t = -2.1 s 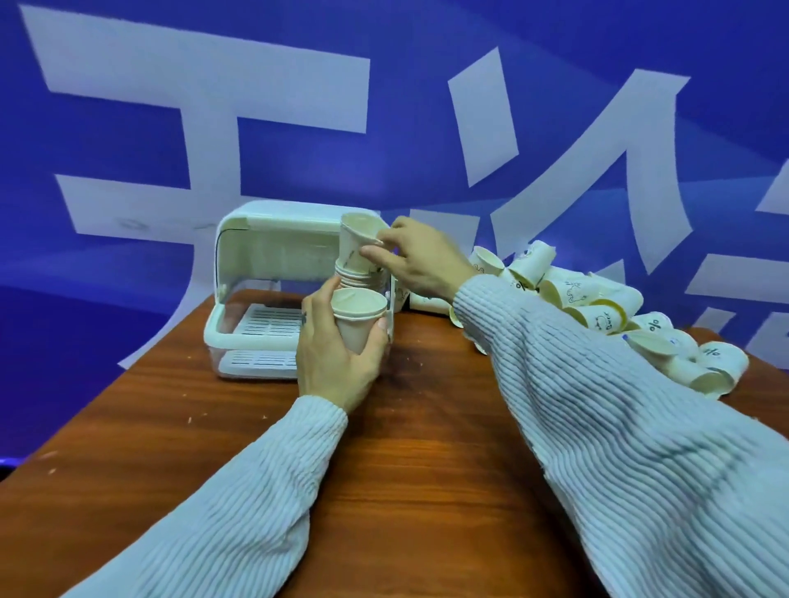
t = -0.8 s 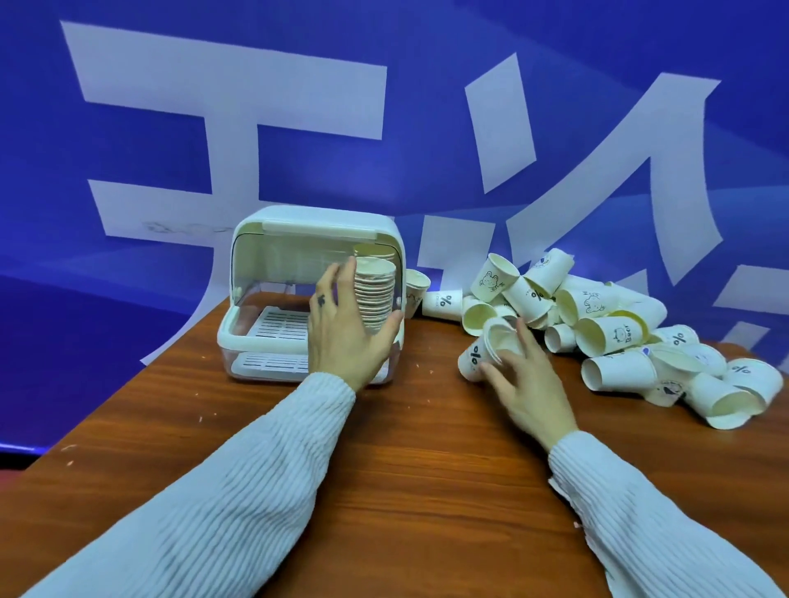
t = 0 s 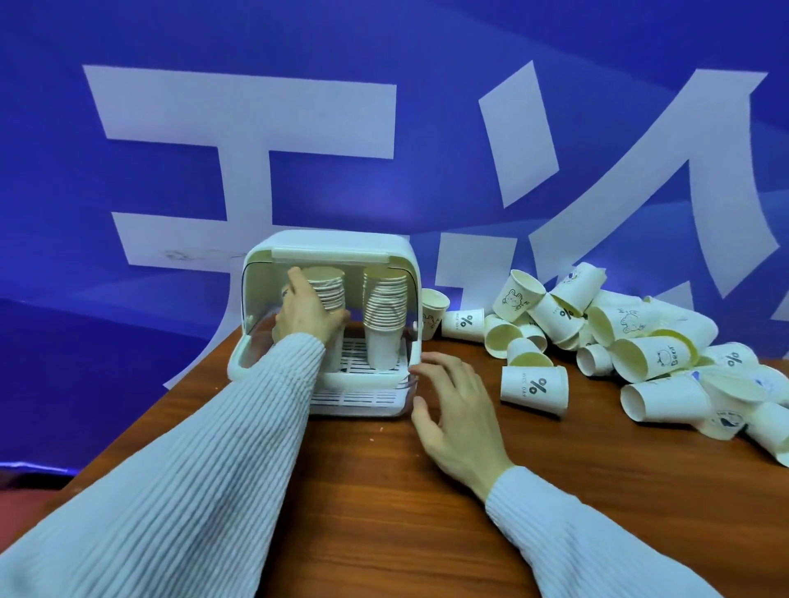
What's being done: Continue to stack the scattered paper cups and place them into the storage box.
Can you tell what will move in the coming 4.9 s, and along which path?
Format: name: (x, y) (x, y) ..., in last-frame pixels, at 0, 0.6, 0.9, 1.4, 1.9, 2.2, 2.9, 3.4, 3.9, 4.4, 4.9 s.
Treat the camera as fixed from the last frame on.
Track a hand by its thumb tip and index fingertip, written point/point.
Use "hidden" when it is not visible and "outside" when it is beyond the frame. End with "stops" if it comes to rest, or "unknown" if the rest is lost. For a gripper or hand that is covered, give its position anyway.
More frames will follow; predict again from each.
nested paper cups with percent sign: (535, 388) (535, 388) (538, 387) (515, 389) (478, 405) (486, 412) (393, 349) (317, 339) (364, 306) (381, 347) (381, 347)
tall stack of paper cups: (324, 316) (346, 319) stops
white paper cup: (528, 356) (528, 356) (528, 356) (528, 356) (528, 356) (523, 376) (458, 320) (372, 354) (377, 354) hidden hidden
left hand: (348, 314)/(300, 277) (386, 317)/(311, 268) (396, 317)/(320, 272) (515, 442)/(512, 366) (493, 419)/(468, 358) (502, 423)/(483, 364) (417, 347)/(370, 303) (348, 332)/(296, 300) (390, 315)/(353, 280) (407, 341)/(368, 318) (433, 371)/(421, 332)
right hand: (421, 402)/(416, 370) (467, 387)/(467, 365) (493, 383)/(496, 363) (518, 387)/(538, 351) (534, 379)/(535, 342) (551, 373)/(552, 370) (489, 314)/(488, 329) (389, 329)/(394, 332) (442, 363)/(438, 363) (444, 352)/(442, 350) (439, 320)/(445, 304)

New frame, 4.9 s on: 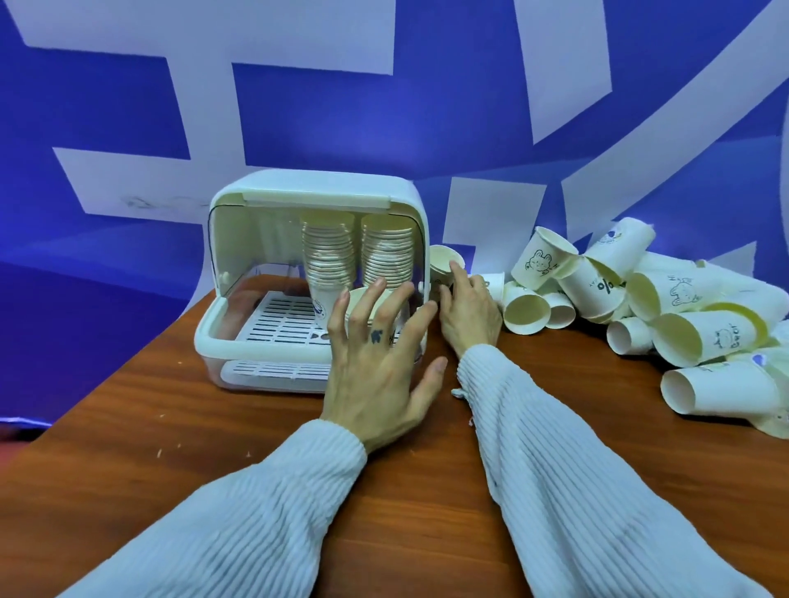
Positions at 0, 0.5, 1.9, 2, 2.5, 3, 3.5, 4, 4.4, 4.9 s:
nested paper cups with bear drawing: (444, 268) (479, 312) (386, 353) (337, 330) (297, 318) (330, 261) (369, 304) (366, 306) (366, 306) hidden
paper cup with bear drawing: (542, 258) (542, 258) (513, 304) (472, 276) (363, 308) (372, 316) hidden hidden hidden hidden
white paper cup with drawing: (525, 309) (525, 309) (525, 309) (525, 309) (525, 309) (525, 309) (479, 331) (487, 340) (463, 378) (388, 327)
paper cup with percent sign: (590, 287) (590, 287) (590, 287) (590, 287) (590, 287) (590, 287) (590, 287) (590, 287) (633, 404) (553, 312)
left hand: (435, 352)/(422, 303) (449, 380)/(450, 319) (411, 354)/(365, 293) (351, 317)/(306, 275) (302, 302)/(265, 272) (351, 249)/(303, 255) (405, 311)/(368, 303) (464, 408)/(474, 339) (465, 429)/(473, 341) (428, 342)/(353, 270)
right hand: (445, 284)/(453, 265) (500, 327)/(501, 343) (533, 320)/(530, 306) (503, 294)/(518, 272) (379, 316)/(358, 304) (426, 340)/(435, 297) (460, 332)/(464, 302) (516, 339)/(505, 336) (651, 373)/(693, 343) (583, 338)/(589, 321)

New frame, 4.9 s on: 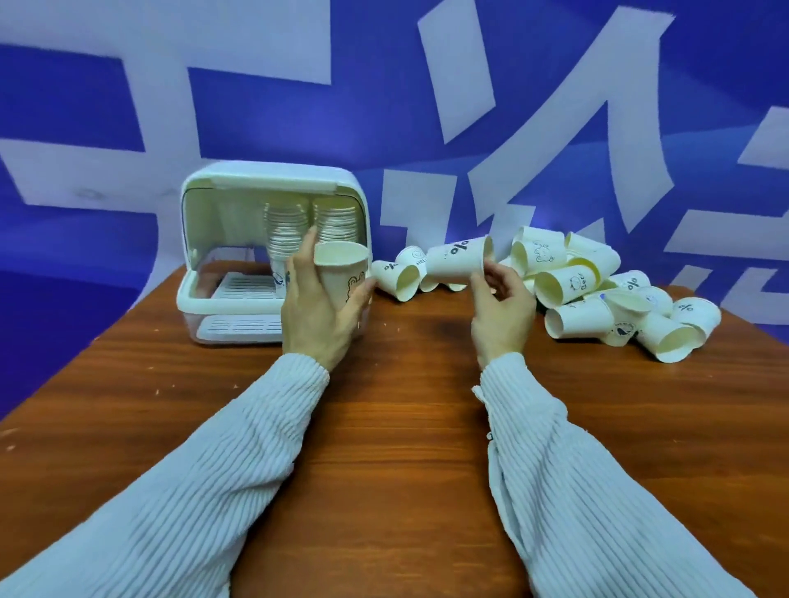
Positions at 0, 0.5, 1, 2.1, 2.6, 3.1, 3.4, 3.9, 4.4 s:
white paper cup with drawing: (341, 274) (250, 255) (293, 217) (314, 248) (314, 248) (314, 248) hidden hidden hidden
paper cup with percent sign: (459, 260) (312, 239) (326, 257) hidden hidden hidden hidden hidden hidden
paper cup with percent sign: (394, 279) (394, 279) (394, 279) (399, 287) (411, 300) (375, 278) (264, 245) (247, 254) (265, 205)
paper cup with blue logo: (448, 268) (448, 268) (448, 268) (448, 268) (455, 266) (454, 260) (335, 209) (305, 242) (304, 244)
left hand: (372, 278)/(313, 229) (279, 246)/(214, 218) (321, 215)/(265, 182) (388, 306)/(376, 256) (404, 323)/(409, 266) (384, 297)/(352, 234) (287, 251)/(215, 212) (276, 259)/(205, 221) (299, 224)/(239, 188)
right hand: (477, 274)/(480, 262) (329, 246)/(313, 239) (373, 280)/(376, 247) (417, 273)/(411, 268) (438, 289)/(432, 280) (463, 268)/(460, 253) (369, 217)/(359, 196) (327, 246)/(301, 240) (358, 278)/(363, 247)

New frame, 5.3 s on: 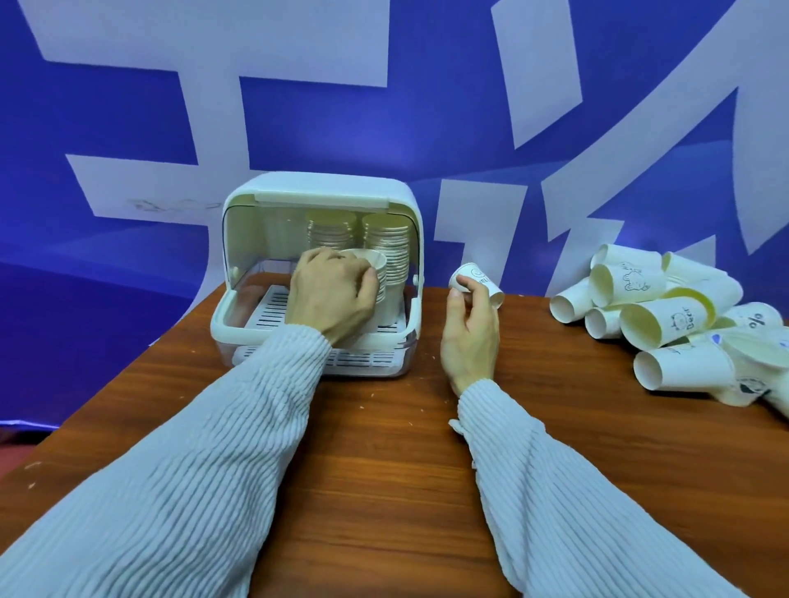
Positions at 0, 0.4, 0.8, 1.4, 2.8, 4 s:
paper cup with round face print: (477, 285) (477, 285) (474, 281) (514, 301) (544, 367) (290, 241)
paper cup with Bear print: (683, 369) (683, 369) (683, 369) (683, 369) (594, 361) (358, 275)
left hand: (365, 269)/(355, 291) (389, 280)/(368, 278) (390, 281)/(372, 273) (494, 338)/(462, 283) (568, 366)/(502, 301) (324, 247)/(250, 215)
right hand: (458, 291)/(456, 279) (468, 311)/(474, 292) (462, 307)/(487, 274) (509, 326)/(540, 303) (589, 366)/(626, 338) (340, 301)/(370, 218)

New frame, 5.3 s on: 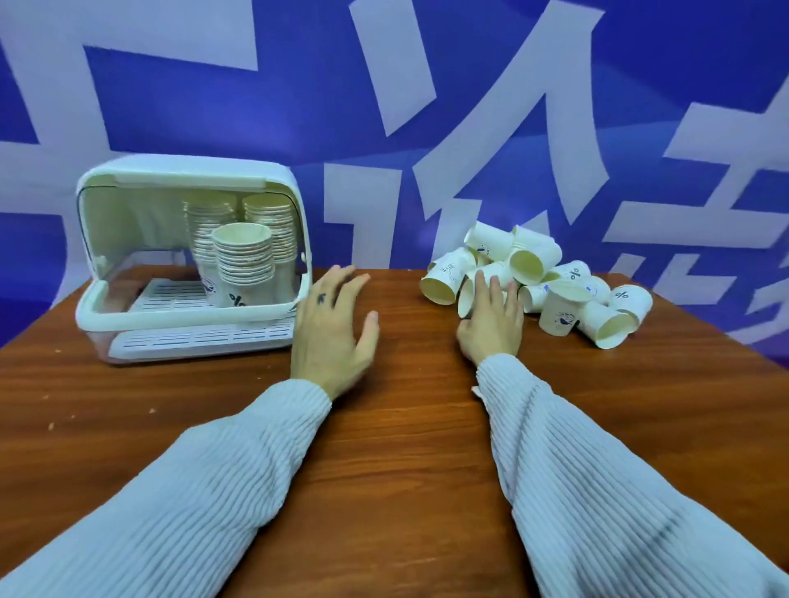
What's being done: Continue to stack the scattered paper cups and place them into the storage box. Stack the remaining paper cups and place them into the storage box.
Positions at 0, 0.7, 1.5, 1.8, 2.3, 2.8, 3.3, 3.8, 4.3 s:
paper cup with Bear print: (485, 287) (383, 322) (376, 317) (375, 317) (352, 308) (171, 254) (163, 268) (179, 180) (238, 248)
paper cup with bear drawing: (448, 276) (448, 276) (440, 270) (431, 286) (380, 289) (244, 188) (225, 239) (231, 245) hidden
left hand: (373, 312)/(364, 279) (397, 346)/(367, 275) (393, 343)/(358, 270) (392, 341)/(357, 269) (382, 326)/(325, 256) (234, 268)/(116, 222) (225, 272)/(113, 233) (240, 203)/(158, 169) (237, 238)/(228, 215)
right hand: (470, 320)/(485, 272) (375, 325)/(383, 312) (413, 290)/(446, 257) (418, 290)/(449, 268) (381, 301)/(401, 270) (277, 214)/(284, 216) (236, 267)/(266, 255) (225, 270)/(265, 219) (227, 275)/(255, 226)

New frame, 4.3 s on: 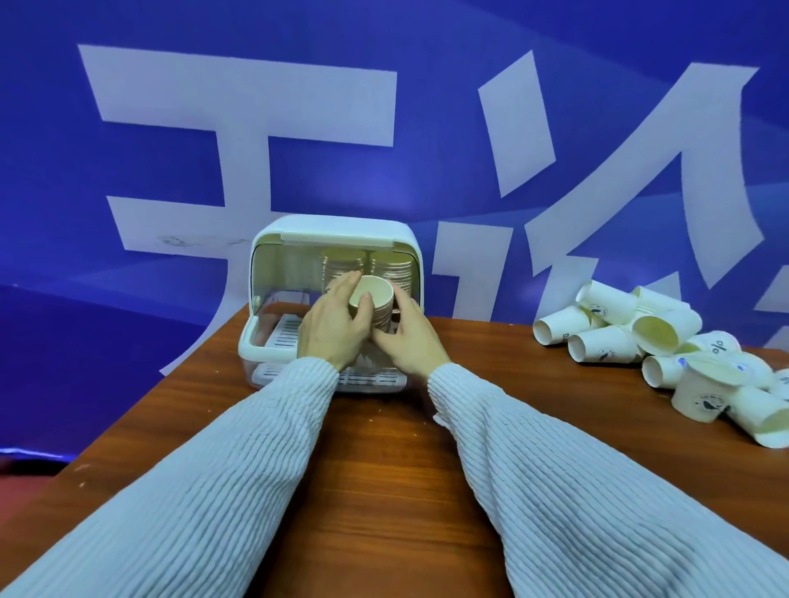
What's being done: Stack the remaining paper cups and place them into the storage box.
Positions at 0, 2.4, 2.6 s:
paper cup with blue logo: (706, 388) (545, 383) (537, 372)
white printed paper cup: (762, 417) (744, 374) (660, 362)
left hand: (367, 291)/(359, 269) (561, 406)/(535, 346) (559, 396)/(525, 332)
right hand: (356, 322)/(380, 280) (736, 392)/(724, 371) (676, 380)/(677, 363)

